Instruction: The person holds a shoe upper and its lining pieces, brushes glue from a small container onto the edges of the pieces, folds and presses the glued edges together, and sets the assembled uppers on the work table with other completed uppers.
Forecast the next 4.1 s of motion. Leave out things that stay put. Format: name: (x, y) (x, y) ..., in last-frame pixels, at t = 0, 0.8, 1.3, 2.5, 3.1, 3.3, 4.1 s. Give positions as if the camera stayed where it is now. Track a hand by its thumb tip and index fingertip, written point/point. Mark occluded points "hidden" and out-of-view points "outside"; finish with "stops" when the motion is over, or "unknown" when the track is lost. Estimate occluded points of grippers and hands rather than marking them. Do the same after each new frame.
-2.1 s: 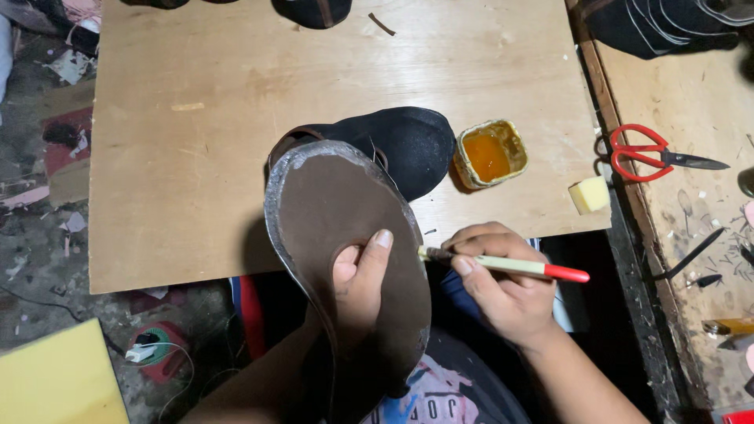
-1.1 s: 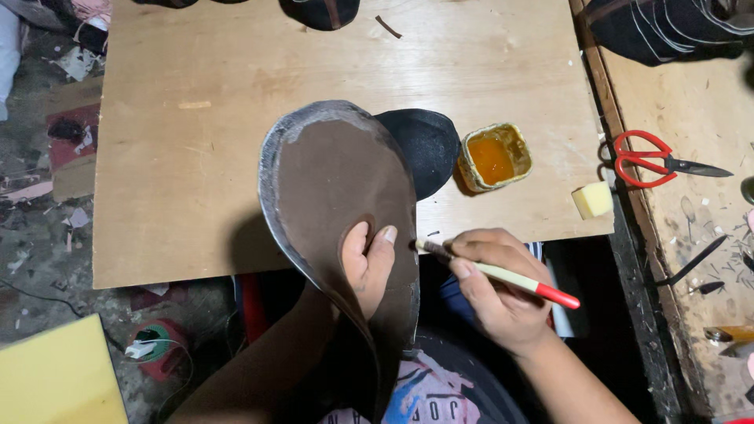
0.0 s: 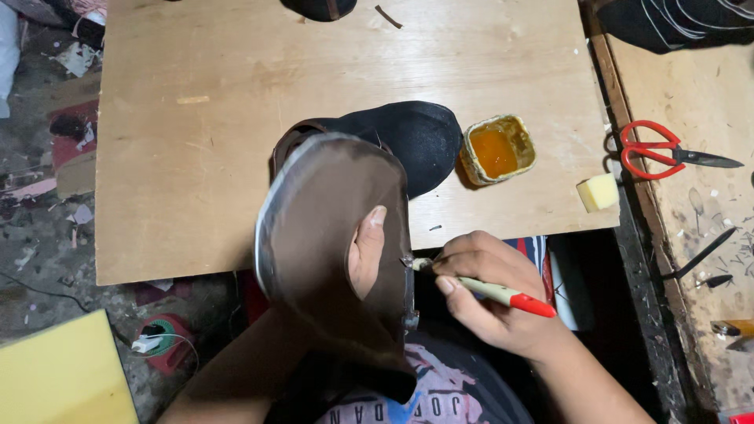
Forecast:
black shoe upper with brown lining: (330, 241) (367, 291) (429, 260) outside outside outside outside
glue brush with red-tipped handle: (483, 289) (477, 304) (566, 181) hidden hidden hidden hidden
left hand: (378, 218)/(381, 216) (385, 220)/(393, 191) (376, 225)/(387, 198) (238, 179)/(236, 166) (244, 202)/(250, 203) (243, 202)/(248, 204) (248, 206)/(242, 195)
right hand: (444, 281)/(444, 271) (431, 279)/(439, 269) (563, 174)/(550, 179) (443, 73)/(438, 49) (405, 11)/outside outside (397, 2)/outside

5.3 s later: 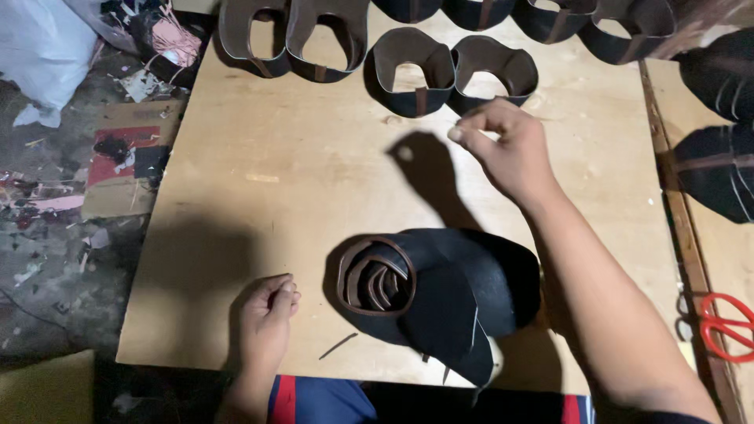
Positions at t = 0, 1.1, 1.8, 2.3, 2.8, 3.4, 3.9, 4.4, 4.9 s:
black shoe upper with brown lining: (434, 300) (412, 312) (462, 404) (520, 400) (551, 388) (521, 379) outside outside outside
glue brush with red-tipped handle: hidden (664, 399) (664, 399) (664, 399) (664, 399) (664, 399) (664, 399) (664, 399) (604, 330)
left hand: (289, 287)/(293, 282) (294, 295)/(294, 288) outside/(429, 406) (400, 405)/(411, 411) (444, 405)/(460, 401) (423, 396)/(455, 399) (425, 406)/(435, 397) outside outside
right hand: (462, 140)/(474, 138) (483, 369)/(494, 347) (540, 416)/(568, 353) outside/(568, 377) outside (608, 417)/(612, 375) (636, 417)/(640, 384) outside (625, 325)/(591, 327)

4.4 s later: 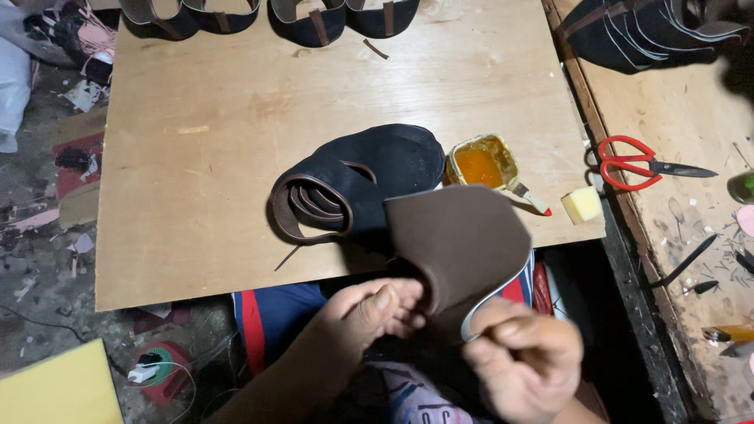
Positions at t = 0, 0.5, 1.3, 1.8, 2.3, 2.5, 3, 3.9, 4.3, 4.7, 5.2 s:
black shoe upper with brown lining: (457, 253) (392, 275) (379, 261) (384, 254) (393, 251) (403, 254) (397, 248) (364, 208) (381, 221) (378, 226) (373, 215)
glue brush with red-tipped handle: (528, 196) (524, 195) (507, 155) (541, 204) (522, 245) (529, 229) (538, 248) (598, 253) (534, 251) (535, 277) (533, 246)
left hand: (384, 284)/(406, 291) (375, 270)/(404, 261) (382, 274)/(394, 254) (387, 263)/(401, 238) (396, 271)/(409, 221) (400, 275)/(413, 224) (401, 272)/(410, 223) (389, 253)/(407, 235) (410, 255)/(421, 236) (400, 249)/(413, 214) (416, 276)/(421, 264)
right hand: (479, 344)/(507, 327) (542, 186)/(515, 197) (487, 161)/(501, 161) (513, 211)/(507, 208) (474, 250)/(476, 233) (478, 239)/(482, 220) (479, 247)/(486, 230) (542, 258)/(544, 236) (481, 254)/(485, 234) (473, 276)/(474, 259) (482, 242)/(489, 222)

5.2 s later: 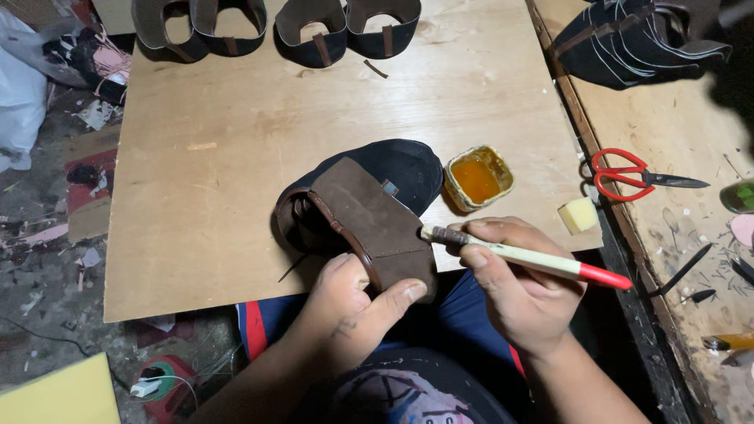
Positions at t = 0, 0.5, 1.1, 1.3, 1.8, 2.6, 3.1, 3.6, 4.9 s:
black shoe upper with brown lining: (371, 230) (330, 233) (316, 210) (370, 213) (412, 225) (412, 225) (401, 211) (393, 215) (296, 246)
glue brush with red-tipped handle: (524, 258) (561, 183) (511, 184) (553, 210) (514, 246) (546, 260) (504, 272) (507, 279) (376, 172)
nested stack of black shoe uppers: (383, 171) (383, 171) (383, 171) (383, 171) (383, 171) (383, 171) (383, 171) (383, 171) (329, 139)
left hand: (413, 288)/(417, 277) (371, 258)/(377, 238) (349, 286)/(364, 257) (399, 299)/(409, 255) (420, 257)/(432, 224) (420, 250)/(429, 202) (405, 221)/(404, 179) (405, 235)/(396, 178) (316, 288)/(296, 229)
right hand: (477, 255)/(482, 235) (523, 183)/(538, 164) (497, 189)/(507, 182) (526, 212)/(523, 198) (492, 271)/(523, 220) (508, 249)/(508, 233) (473, 262)/(476, 250) (472, 265)/(476, 251) (372, 187)/(370, 171)

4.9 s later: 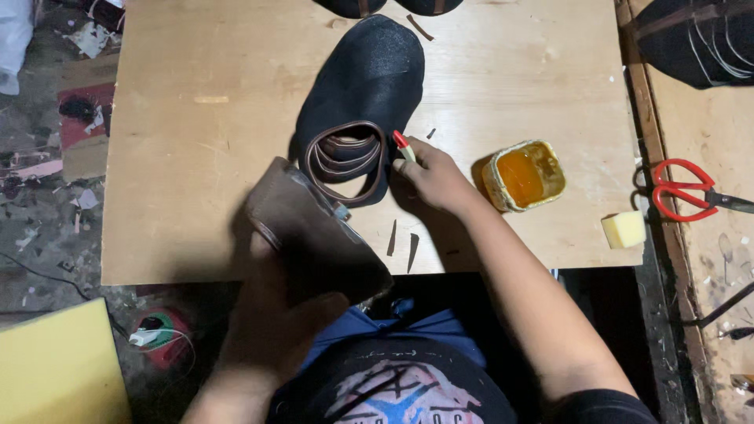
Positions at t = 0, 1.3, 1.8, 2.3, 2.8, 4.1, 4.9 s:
black shoe upper with brown lining: (318, 241) (442, 243) (437, 235) (425, 233) (416, 229) (410, 270) (403, 254)
glue brush with red-tipped handle: (405, 150) (539, 303) (538, 331) (566, 318) (553, 343) (604, 320) (569, 174)
nested stack of black shoe uppers: (359, 108) (371, 122) stops
left hand: (340, 294)/(319, 218) (439, 292)/(445, 250) (438, 286)/(441, 240) (433, 270)/(434, 218) (424, 260)/(421, 208) (427, 306)/(427, 257) (397, 259)/(414, 243)
right hand: (399, 167)/(398, 147) (507, 294)/(508, 284) (505, 323)/(508, 313) (522, 306)/(528, 292) (519, 335)/(524, 320) (593, 314)/(595, 284) (546, 180)/(556, 168)

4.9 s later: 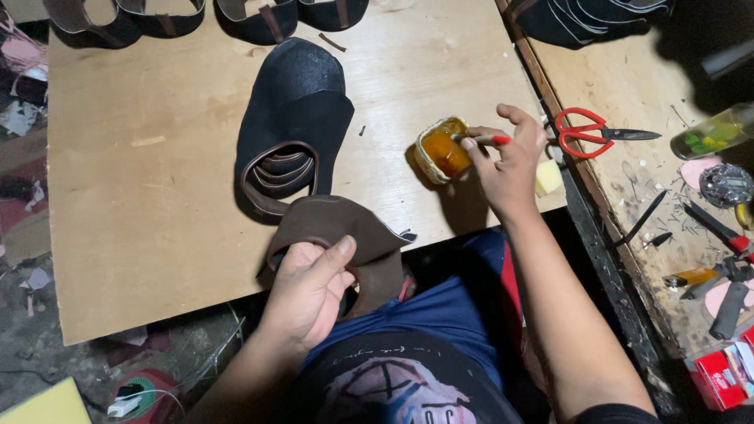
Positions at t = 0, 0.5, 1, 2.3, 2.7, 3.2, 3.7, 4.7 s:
black shoe upper with brown lining: (348, 236) (367, 235) (359, 228) (389, 251) (377, 241) (344, 232) (368, 245) (367, 249)
glue brush with red-tipped handle: (483, 140) (478, 226) (479, 257) (464, 243) (486, 252) (464, 148) (491, 213) (488, 245)
left hand: (342, 240)/(356, 224) (388, 246)/(395, 243) (378, 233)/(380, 229) (391, 257)/(404, 230) (375, 240)/(381, 219) (358, 243)/(362, 216) (379, 246)/(390, 234) (376, 245)/(389, 236)
right hand: (467, 150)/(471, 138) (455, 237)/(452, 223) (452, 266)/(450, 254) (447, 245)/(451, 231) (463, 241)/(464, 234) (451, 149)/(468, 132) (465, 219)/(469, 207) (456, 253)/(462, 239)

